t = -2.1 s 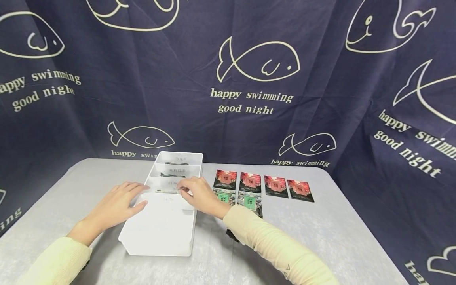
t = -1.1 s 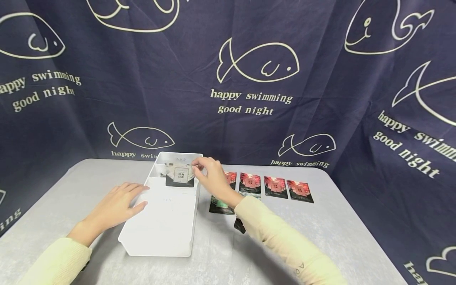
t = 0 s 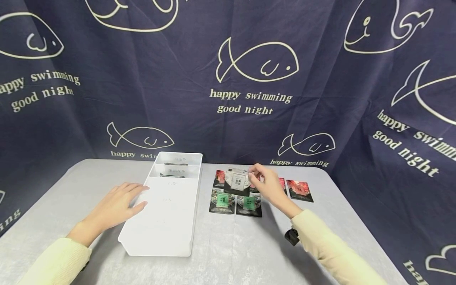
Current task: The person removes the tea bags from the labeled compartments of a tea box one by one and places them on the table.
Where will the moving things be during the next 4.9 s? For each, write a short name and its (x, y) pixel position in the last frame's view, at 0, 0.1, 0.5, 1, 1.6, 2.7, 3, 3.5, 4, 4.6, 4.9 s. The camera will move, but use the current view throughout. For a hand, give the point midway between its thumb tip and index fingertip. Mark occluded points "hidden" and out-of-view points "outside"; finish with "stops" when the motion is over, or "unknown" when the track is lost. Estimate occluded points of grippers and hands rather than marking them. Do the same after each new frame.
white-label tea bag: (237, 182) (243, 184) (259, 190) (273, 198) (276, 204) stops
right hand: (253, 175) (258, 176) (274, 183) (288, 190) (291, 197) (293, 197) (290, 192) (268, 190) (243, 188) (217, 183) (208, 179)

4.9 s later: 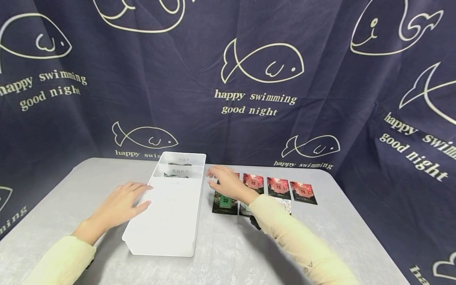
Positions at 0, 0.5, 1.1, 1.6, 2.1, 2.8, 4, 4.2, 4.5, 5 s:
green-label tea bag: (176, 176) (176, 176) (176, 176) (176, 176) (177, 175) (177, 175) (182, 170) (185, 166) (188, 162) (203, 167)
right hand: (211, 180) (196, 175) (189, 178) (188, 179) (188, 179) (187, 178) (197, 164) (198, 159) (202, 156) (218, 158)

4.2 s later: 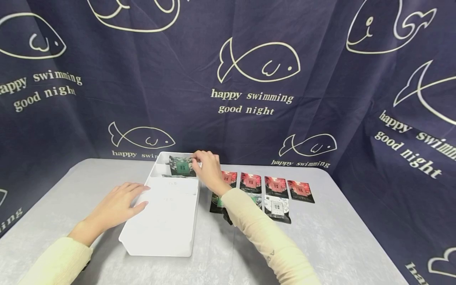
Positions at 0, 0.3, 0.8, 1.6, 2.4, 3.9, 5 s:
green-label tea bag: (182, 166) (185, 162) (200, 166) (244, 189) (285, 201) (310, 213) (306, 214)
right hand: (195, 159) (199, 155) (215, 158) (260, 181) (303, 194) (329, 206) (322, 206)

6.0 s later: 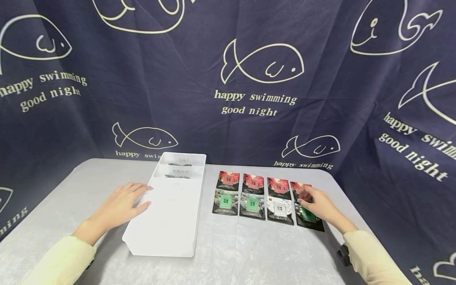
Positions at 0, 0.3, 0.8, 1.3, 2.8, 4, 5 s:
right hand: (303, 198) (288, 197) (262, 193) (241, 188) (196, 177) (189, 179) (194, 169)

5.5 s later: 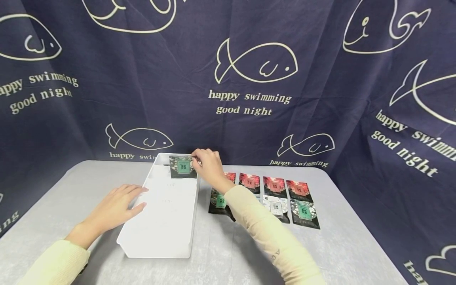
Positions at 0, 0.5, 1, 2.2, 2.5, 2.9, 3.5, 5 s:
green-label tea bag: (183, 166) (194, 167) (217, 177) (218, 225) (217, 229) stops
right hand: (196, 158) (209, 157) (231, 169) (232, 213) (233, 218) (232, 219) (234, 220) (212, 183)

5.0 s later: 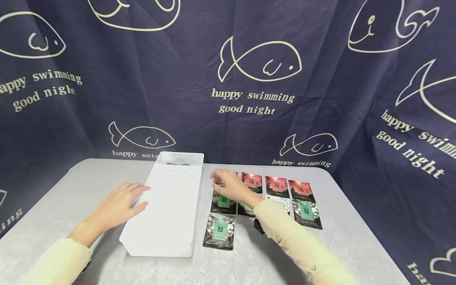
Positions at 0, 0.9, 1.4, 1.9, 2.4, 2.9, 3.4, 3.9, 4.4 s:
yellow-label tea bag: (177, 164) (177, 164) (177, 164) (177, 164) (177, 164) (179, 164) (180, 164) (183, 161) (187, 153)
right hand: (215, 183) (196, 168) (194, 165) (192, 167) (191, 168) (191, 167) (193, 165) (196, 157) (199, 146)

